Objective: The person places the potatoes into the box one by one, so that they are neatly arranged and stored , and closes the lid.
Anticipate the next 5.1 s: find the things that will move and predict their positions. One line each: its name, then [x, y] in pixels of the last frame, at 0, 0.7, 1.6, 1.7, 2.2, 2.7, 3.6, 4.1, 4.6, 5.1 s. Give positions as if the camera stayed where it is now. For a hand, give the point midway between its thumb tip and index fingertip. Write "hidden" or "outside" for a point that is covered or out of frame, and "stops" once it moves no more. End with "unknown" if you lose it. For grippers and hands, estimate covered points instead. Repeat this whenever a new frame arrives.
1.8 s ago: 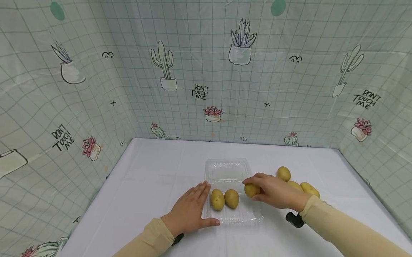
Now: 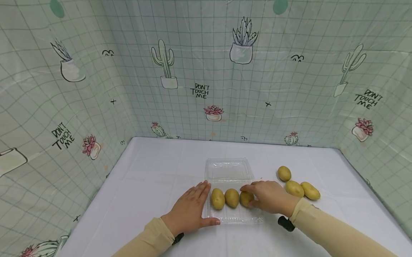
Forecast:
plump oval yellow potato: [294, 189] [294, 189] [294, 189] [294, 189] [294, 189] [294, 189] [294, 189] [294, 189] [292, 192] [289, 195]
right hand: [246, 197] [246, 196] [246, 195] [246, 195] [248, 194] [258, 189] [290, 188] [292, 189] [290, 191] [284, 194]

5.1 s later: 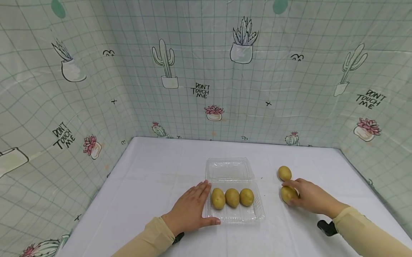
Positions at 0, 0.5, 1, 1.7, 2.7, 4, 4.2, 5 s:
plump oval yellow potato: [289, 195] [289, 195] [287, 196] [287, 196] [287, 196] [256, 187] [246, 193] [229, 204]
right hand: [285, 193] [283, 194] [281, 195] [280, 196] [280, 195] [252, 188] [241, 192] [225, 204]

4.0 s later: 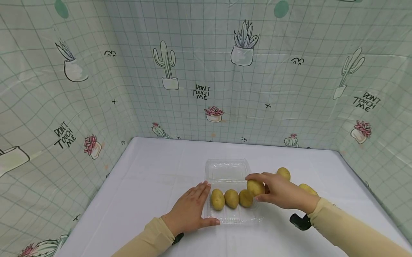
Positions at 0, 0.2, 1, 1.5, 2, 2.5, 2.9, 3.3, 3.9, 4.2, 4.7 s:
plump oval yellow potato: [256, 188] [246, 194] [229, 205] [225, 208] [224, 210] [224, 210] [223, 210] [222, 210] stops
right hand: [251, 189] [241, 192] [225, 204] [221, 206] [221, 207] [222, 207] [221, 208] stops

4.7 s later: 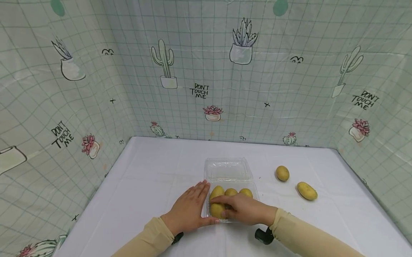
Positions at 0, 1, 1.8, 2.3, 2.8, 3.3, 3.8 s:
right hand: [217, 207] [235, 200] [284, 188] [306, 186] [307, 188] [304, 189] [298, 189]

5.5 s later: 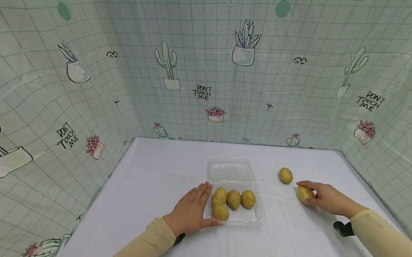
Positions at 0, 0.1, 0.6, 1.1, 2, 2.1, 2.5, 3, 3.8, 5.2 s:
long yellow potato: [306, 196] [306, 196] [303, 195] [292, 191] [274, 189] [271, 189] [263, 192] [250, 199] [239, 207] [236, 211]
right hand: [299, 191] [299, 191] [296, 191] [287, 188] [269, 187] [267, 187] [259, 190] [247, 196] [235, 203] [233, 207]

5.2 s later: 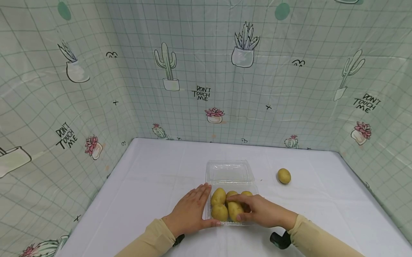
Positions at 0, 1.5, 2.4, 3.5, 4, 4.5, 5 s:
right hand: [232, 207] [232, 208] [240, 201] [288, 178] [287, 174] [281, 173] [278, 173]

